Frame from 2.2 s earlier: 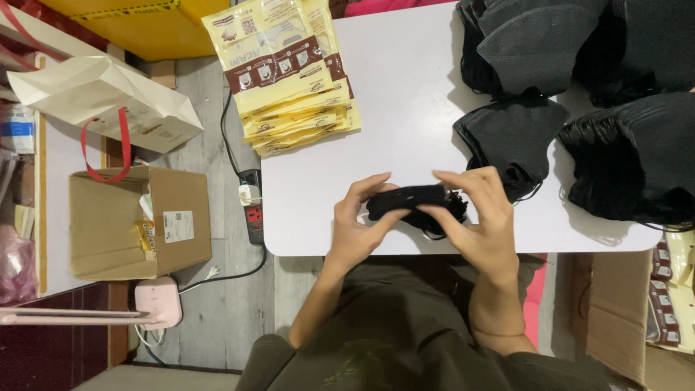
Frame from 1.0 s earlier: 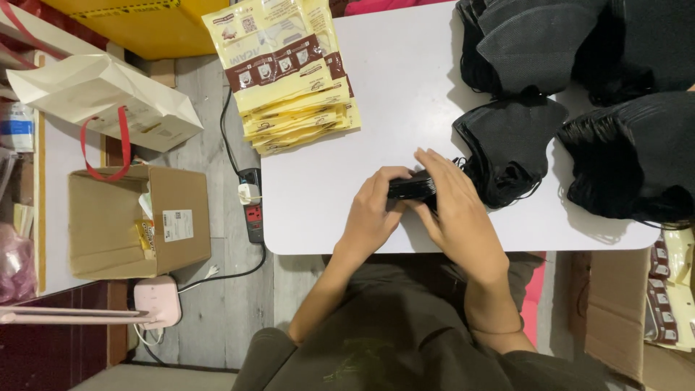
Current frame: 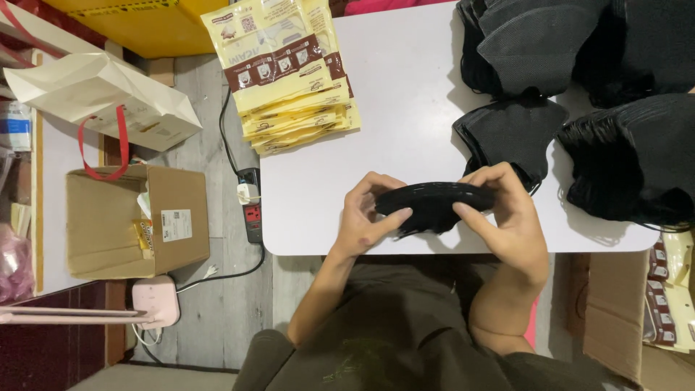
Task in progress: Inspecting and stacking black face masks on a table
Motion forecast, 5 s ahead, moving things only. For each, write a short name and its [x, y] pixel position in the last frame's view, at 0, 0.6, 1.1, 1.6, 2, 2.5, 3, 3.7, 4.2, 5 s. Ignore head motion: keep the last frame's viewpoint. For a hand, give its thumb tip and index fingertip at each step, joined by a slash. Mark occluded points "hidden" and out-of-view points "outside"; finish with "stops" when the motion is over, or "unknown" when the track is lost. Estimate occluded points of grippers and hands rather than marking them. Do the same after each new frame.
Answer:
stack of black face masks: [432, 204] [427, 212] [425, 200] [424, 198] [411, 191] [412, 188] [410, 186] [406, 183] [411, 183] [415, 178]
left hand: [409, 216]/[397, 191] [428, 231]/[434, 214] [425, 222]/[424, 225] [425, 217]/[425, 226] [411, 210]/[425, 209] [412, 207]/[422, 195] [412, 204]/[420, 192] [410, 200]/[420, 190] [426, 204]/[426, 194] [422, 196]/[426, 192]
right hand: [460, 206]/[473, 189] [454, 208]/[452, 188] [449, 189]/[449, 172] [447, 187]/[453, 169] [512, 167]/[511, 165] [540, 149]/[537, 158] [515, 146]/[526, 139] [530, 139]/[541, 120] [518, 144]/[552, 115] [517, 149]/[557, 109]

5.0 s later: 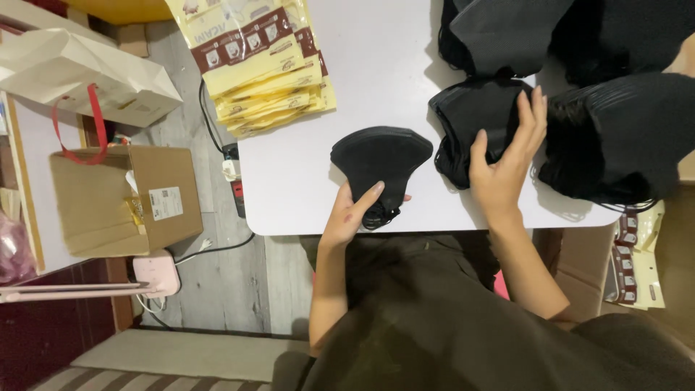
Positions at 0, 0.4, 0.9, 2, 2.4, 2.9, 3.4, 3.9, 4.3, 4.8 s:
single black face mask: [486, 115] [486, 115] [486, 114] [492, 115] [483, 122] [481, 133] [481, 143] [501, 162] [506, 177] [445, 231]
right hand: [484, 131]/[521, 93] [485, 126]/[531, 93] [480, 124]/[526, 94] [476, 130]/[517, 106] [476, 139]/[505, 130] [490, 160]/[498, 158] [499, 166]/[491, 156] [520, 153]/[522, 149] [549, 169]/[551, 162] [470, 220]/[459, 217]

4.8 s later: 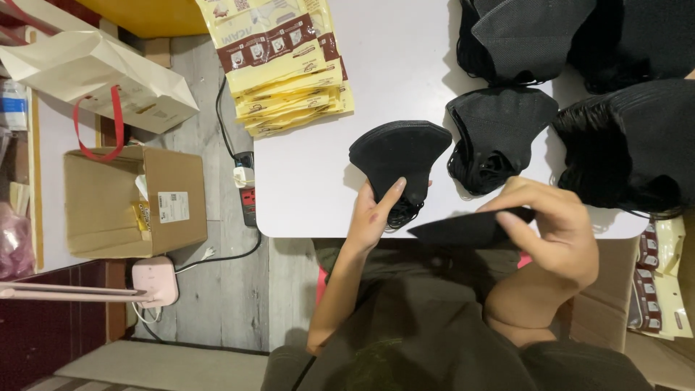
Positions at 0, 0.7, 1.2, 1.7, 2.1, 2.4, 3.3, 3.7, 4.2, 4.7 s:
stack of black face masks: [400, 161] [401, 158] [408, 161] [409, 166] [411, 171] [410, 168] [408, 172] [408, 175] stops
single black face mask: [469, 230] [407, 208] [408, 181] [408, 175] [409, 178] [408, 175] [406, 178] stops
left hand: [404, 179]/[411, 167] [415, 184]/[411, 178] [403, 200]/[403, 182] [408, 197]/[405, 182] [412, 200]/[410, 185] [406, 200]/[405, 185] [409, 203]/[408, 187] [353, 189]/[393, 169] [413, 203]/[410, 171] [421, 196]/[423, 181]
right hand: [499, 215]/[486, 212] [442, 192]/[450, 189] [444, 166]/[460, 167] [442, 157]/[459, 161] [442, 151]/[466, 150] [435, 144]/[462, 136] [435, 149]/[446, 117] [432, 150]/[440, 124] [427, 159]/[430, 135] [432, 163]/[439, 133]

